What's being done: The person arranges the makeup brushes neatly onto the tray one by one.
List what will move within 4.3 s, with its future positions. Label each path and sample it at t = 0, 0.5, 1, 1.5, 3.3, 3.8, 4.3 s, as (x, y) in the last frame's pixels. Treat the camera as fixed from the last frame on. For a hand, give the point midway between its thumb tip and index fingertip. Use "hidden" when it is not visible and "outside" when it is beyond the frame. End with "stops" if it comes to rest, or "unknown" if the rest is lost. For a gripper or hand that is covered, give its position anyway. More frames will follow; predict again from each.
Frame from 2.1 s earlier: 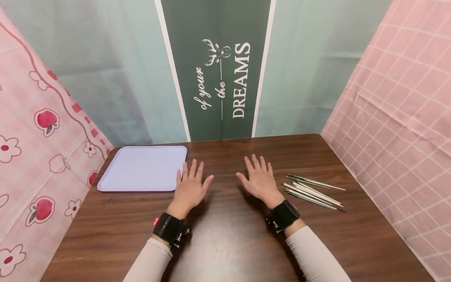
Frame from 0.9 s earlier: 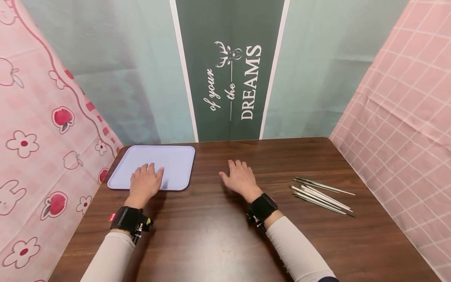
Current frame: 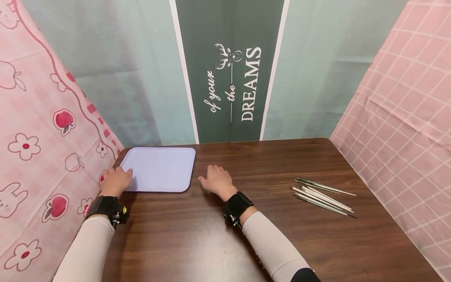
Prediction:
lavender plastic tray: (154, 169) (154, 169) (155, 169) (156, 169) (187, 184) (204, 190) (218, 195)
left hand: (125, 171) (117, 175) (117, 181) (115, 181) unknown
right hand: (208, 174) (197, 181) (193, 185) (192, 188) (234, 202) (256, 209) (273, 215)

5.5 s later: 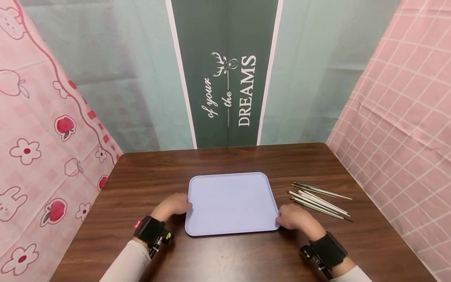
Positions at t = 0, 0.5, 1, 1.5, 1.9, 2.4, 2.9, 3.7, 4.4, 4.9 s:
green makeup brush: (316, 209) (316, 209) (316, 209) (316, 209) (316, 209) (289, 199) (292, 195) (283, 194) (264, 194) (253, 197)
right hand: (289, 226) (287, 224) (313, 214) (320, 213) (321, 212) (322, 213) (318, 210) (300, 202) (280, 200) (266, 200)

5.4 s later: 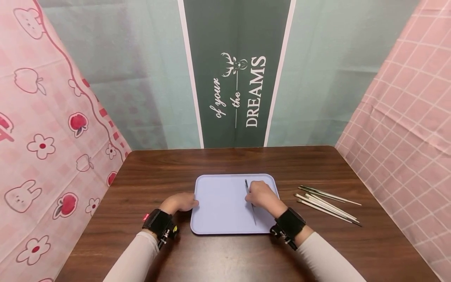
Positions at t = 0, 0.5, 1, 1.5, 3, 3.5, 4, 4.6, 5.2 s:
green makeup brush: (251, 201) (232, 201) (216, 201) (207, 201) (199, 202) stops
right hand: (257, 201) (236, 200) (220, 200) (211, 199) (205, 201) (207, 198) (211, 196) (223, 196) (241, 196)

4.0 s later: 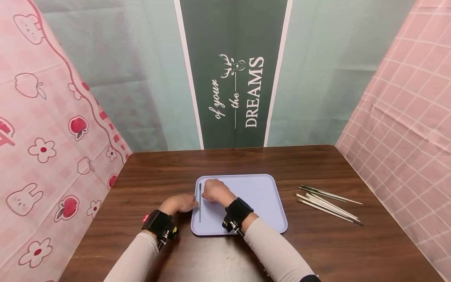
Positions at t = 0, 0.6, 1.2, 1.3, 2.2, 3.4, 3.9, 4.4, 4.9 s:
white makeup brush: (324, 211) (324, 211) (324, 211) (324, 211) (324, 211) (324, 211) (324, 211) (324, 211) (306, 208)
right hand: (211, 197) (223, 196) (241, 196) (244, 196) (270, 198) (309, 206) (319, 210) (322, 212) (326, 213)

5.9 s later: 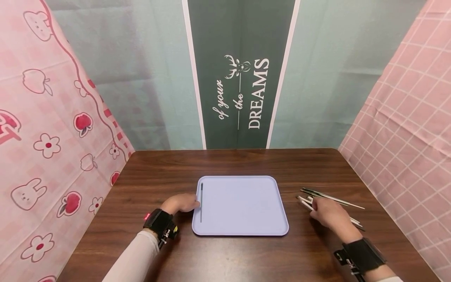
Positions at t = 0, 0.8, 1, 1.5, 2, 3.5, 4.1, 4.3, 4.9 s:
white makeup brush: (311, 209) (300, 213) (294, 210) (283, 208) (273, 205) (241, 204) (230, 204) (227, 204) (218, 203)
right hand: (321, 215) (302, 208) (296, 206) (286, 202) (278, 201) (246, 200) (235, 200) (232, 200) (222, 199)

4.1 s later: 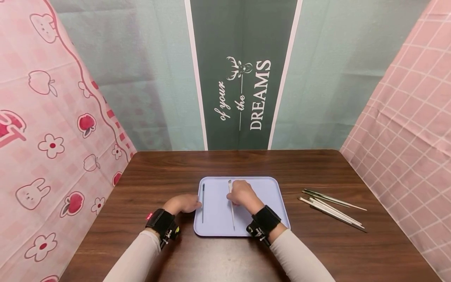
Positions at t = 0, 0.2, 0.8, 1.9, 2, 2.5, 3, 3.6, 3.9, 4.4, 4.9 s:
white makeup brush: (232, 204) (229, 205) (219, 204) (211, 204) stops
right hand: (237, 200) (234, 200) (224, 199) (215, 201) (215, 201) (214, 200) (214, 200) (223, 197) (228, 196) (243, 195) (262, 197)

